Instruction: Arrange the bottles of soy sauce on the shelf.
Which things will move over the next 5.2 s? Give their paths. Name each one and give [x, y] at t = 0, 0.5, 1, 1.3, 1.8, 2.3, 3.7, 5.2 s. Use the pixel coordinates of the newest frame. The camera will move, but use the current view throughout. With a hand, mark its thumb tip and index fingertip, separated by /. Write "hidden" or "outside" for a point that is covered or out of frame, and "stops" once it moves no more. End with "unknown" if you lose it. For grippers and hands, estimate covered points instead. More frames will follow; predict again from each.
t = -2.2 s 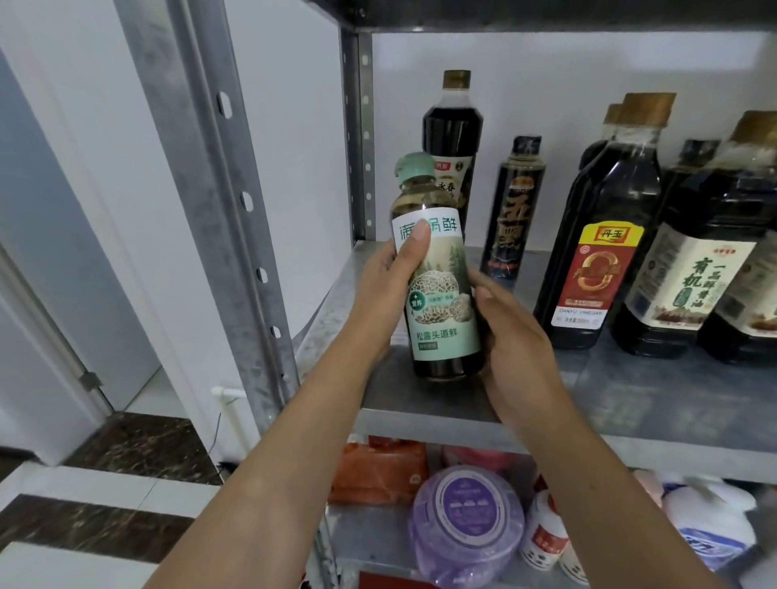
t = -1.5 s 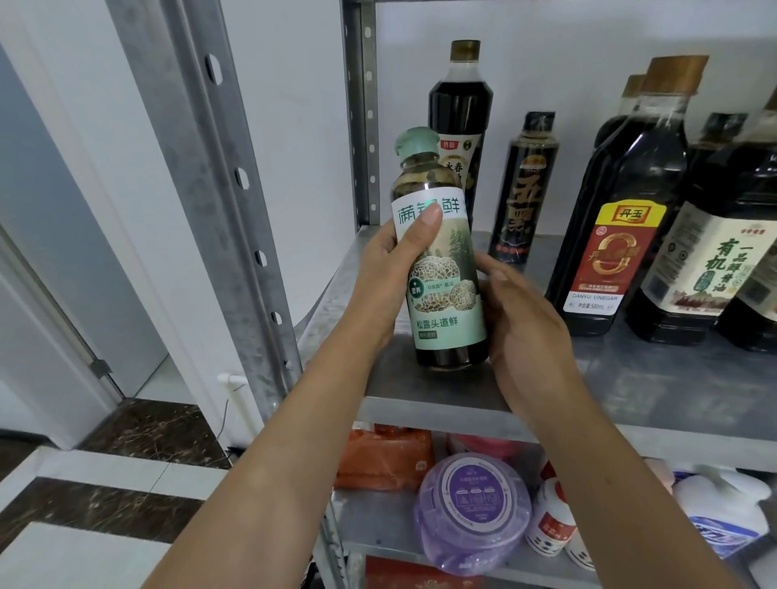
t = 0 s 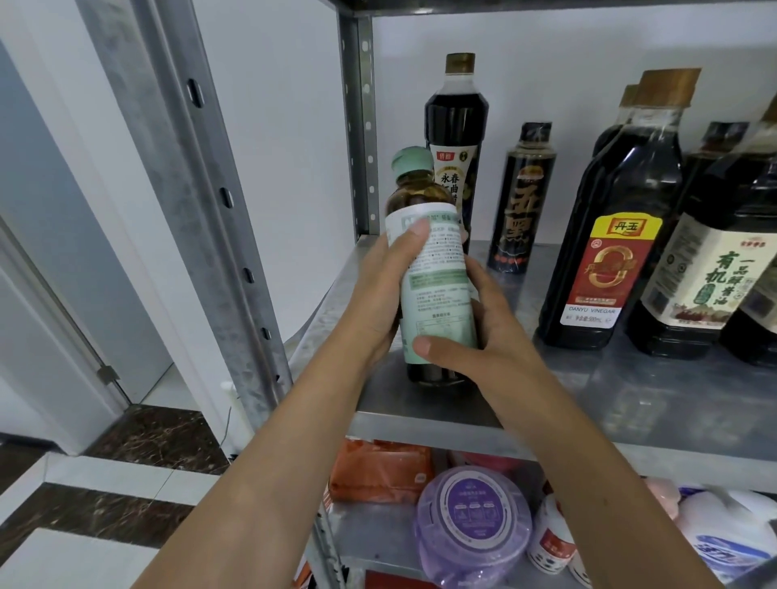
small sauce bottle with mint-green cap and label: [430, 270] [437, 268] [433, 270] [433, 269] [433, 270] [434, 265] [411, 270] [409, 236]
left hand: [431, 223]/[445, 231] [452, 242]/[448, 236] [446, 233]/[443, 237] [368, 215]/[446, 234] [375, 215]/[450, 234] [438, 242]/[417, 224] [411, 223]/[427, 230] [368, 199]/[414, 202]
right hand: [411, 350]/[448, 253] [413, 345]/[460, 244] [476, 275]/[450, 249] [508, 267]/[452, 250] [506, 264]/[451, 247] [443, 312]/[469, 243] [447, 310]/[445, 276] [384, 296]/[424, 246]

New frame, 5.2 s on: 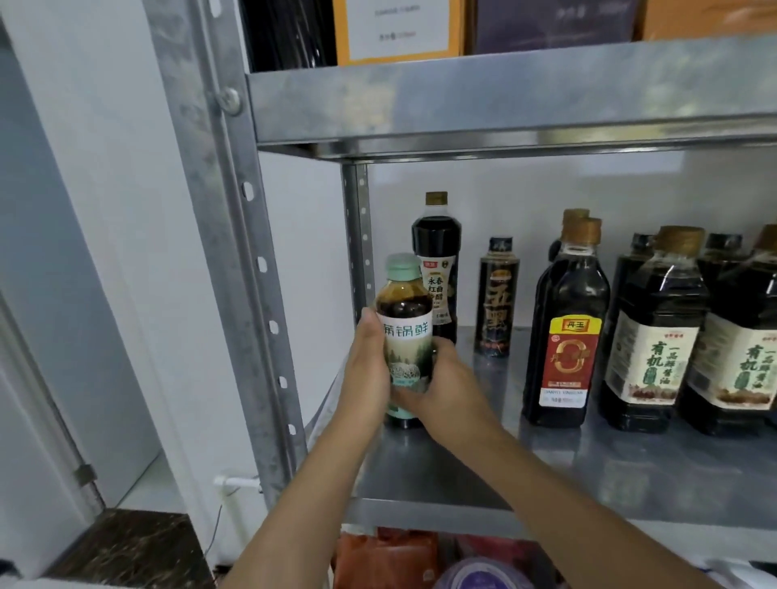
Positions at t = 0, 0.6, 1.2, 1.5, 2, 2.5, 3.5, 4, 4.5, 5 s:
small sauce bottle with mint-green cap and label: [406, 340] [374, 293] stops
tall dark vinegar bottle with gold cap and white-blue label: [437, 267] [437, 267] [437, 267] [431, 268] [434, 292] [508, 350] [484, 361] [459, 369] [454, 373] [466, 378]
left hand: [372, 311]/[408, 310] [334, 330]/[364, 316] [359, 318]/[398, 310] [376, 336]/[413, 332] [420, 358]/[414, 335] [488, 305]/[468, 300] [488, 310]/[472, 302] [469, 307]/[458, 303] [473, 302]/[452, 299] [487, 306]/[459, 295]
right hand: [387, 388]/[418, 341] [363, 324]/[388, 307] [418, 306]/[463, 288] [416, 313]/[452, 299] [408, 344]/[451, 320] [429, 407]/[458, 350] [451, 397]/[472, 363] [433, 412]/[468, 355] [451, 416]/[473, 375] [455, 417]/[473, 389]

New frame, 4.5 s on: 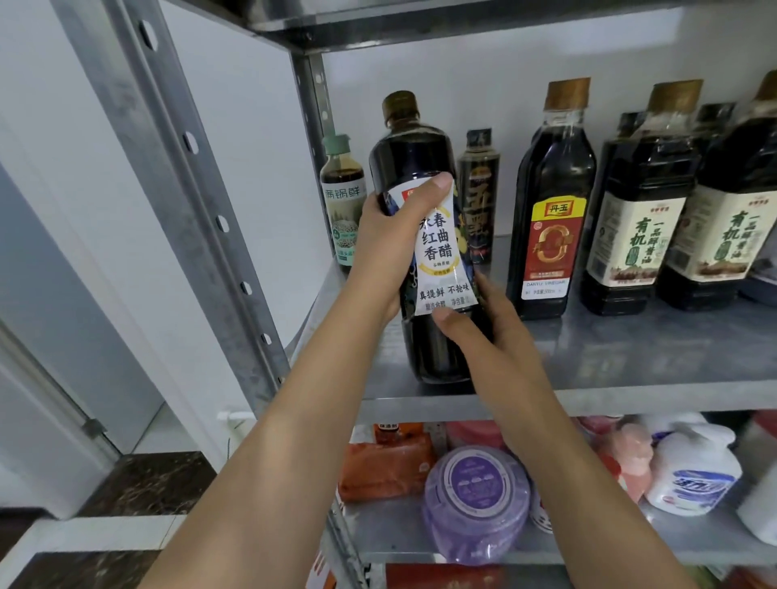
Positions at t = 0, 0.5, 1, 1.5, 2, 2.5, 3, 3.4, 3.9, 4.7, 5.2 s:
tall dark vinegar bottle with gold cap and white-blue label: [426, 240] [438, 237] [408, 239] [431, 232] [434, 229] [437, 234] [420, 236] [422, 234] [402, 236] [395, 242] [392, 242]
left hand: [449, 187]/[428, 194] [465, 191]/[435, 187] [407, 192]/[420, 193] [461, 178]/[434, 183] [404, 174]/[445, 193] [460, 200]/[436, 192] [437, 202]/[427, 194] [438, 201]/[433, 191] [423, 186]/[394, 181] [407, 210]/[373, 192] [401, 206]/[367, 190]
right hand: [432, 310]/[452, 266] [436, 309]/[453, 276] [403, 328]/[422, 283] [401, 330]/[474, 279] [405, 314]/[450, 258] [435, 293]/[450, 258] [421, 292]/[439, 254] [419, 295]/[441, 252] [406, 292]/[439, 250] [411, 294]/[405, 275] [395, 300]/[404, 263]

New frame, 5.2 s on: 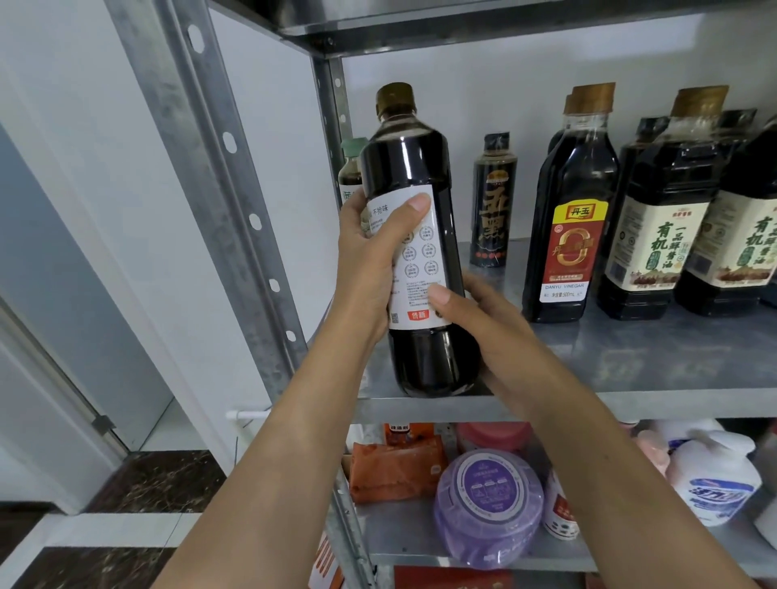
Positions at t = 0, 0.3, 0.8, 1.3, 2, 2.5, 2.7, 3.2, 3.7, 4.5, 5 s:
tall dark vinegar bottle with gold cap and white-blue label: [418, 243] [427, 233] [449, 226] [450, 230] [460, 207] [435, 179] [431, 175] [429, 176] [424, 157] stops
dark vinegar bottle with red and yellow label: [573, 209] [573, 209] [573, 209] [573, 209] [573, 209] [573, 209] [573, 209] [573, 209] [573, 209] [569, 217] [483, 219]
left hand: [426, 207]/[389, 192] [422, 207]/[397, 194] [426, 206]/[437, 215] [414, 217]/[434, 214] [479, 273]/[448, 222] [446, 218]/[425, 207] [440, 214]/[422, 205] [435, 213]/[415, 200] [429, 215]/[411, 177] [558, 251]/[538, 227] [472, 239]/[473, 225]
right hand: [422, 300]/[425, 265] [407, 305]/[429, 263] [449, 303]/[466, 253] [429, 326]/[457, 266] [446, 297]/[470, 257] [448, 221]/[449, 230] [447, 216]/[443, 226] [440, 214]/[438, 225] [437, 214]/[428, 215] [577, 245]/[593, 215] [495, 242]/[498, 213]

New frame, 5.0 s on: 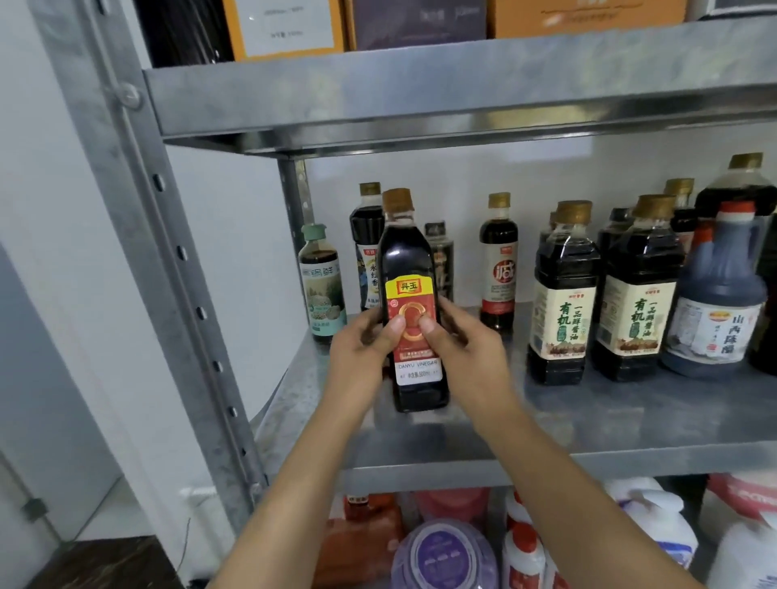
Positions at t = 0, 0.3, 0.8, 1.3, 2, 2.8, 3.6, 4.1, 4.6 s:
dark vinegar bottle with red and yellow label: [410, 301] [385, 317] [384, 314] [386, 314] [386, 312] [371, 319] [375, 323] [381, 319] [391, 318]
left hand: [401, 319]/[404, 305] [376, 337]/[378, 322] [368, 344]/[357, 317] [377, 347]/[365, 313] [360, 339]/[355, 308] [365, 289]/[350, 273] [374, 259]/[381, 266] [373, 262]/[373, 267] [388, 260]/[389, 270]
right hand: [420, 322]/[422, 297] [393, 343]/[396, 316] [403, 359]/[408, 321] [404, 362]/[409, 322] [407, 352]/[417, 315] [389, 372]/[404, 327] [382, 381]/[396, 329] [385, 380]/[394, 333] [397, 377]/[403, 336]

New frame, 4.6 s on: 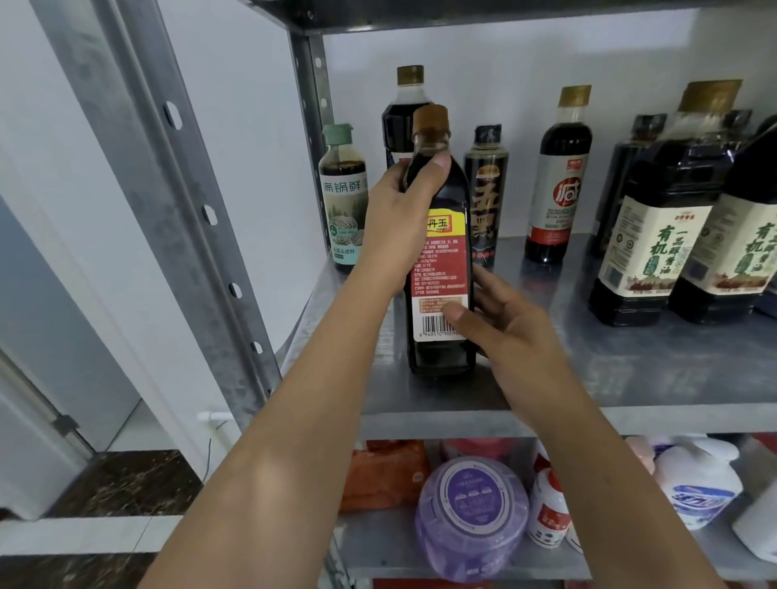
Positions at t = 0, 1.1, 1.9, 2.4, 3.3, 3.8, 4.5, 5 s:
dark vinegar bottle with red and yellow label: [438, 243] [439, 245] [434, 239] [366, 228] [350, 219] [345, 230] stops
square soy sauce bottle with cream and green label: [663, 213] [663, 213] [663, 213] [663, 213] [663, 213] [676, 215] [548, 210] [499, 224]
left hand: [447, 163]/[444, 179] [464, 152]/[463, 161] [437, 130]/[443, 145] [394, 145]/[365, 124] [391, 181]/[321, 127] [646, 237]/[586, 197] [548, 235]/[528, 205] [501, 243]/[490, 218]
right hand: [450, 312]/[457, 263] [439, 320]/[468, 253] [414, 313]/[435, 261] [347, 290]/[373, 239] [391, 279]/[413, 234] [682, 277]/[722, 233] [564, 260]/[568, 214] [517, 265]/[521, 222]

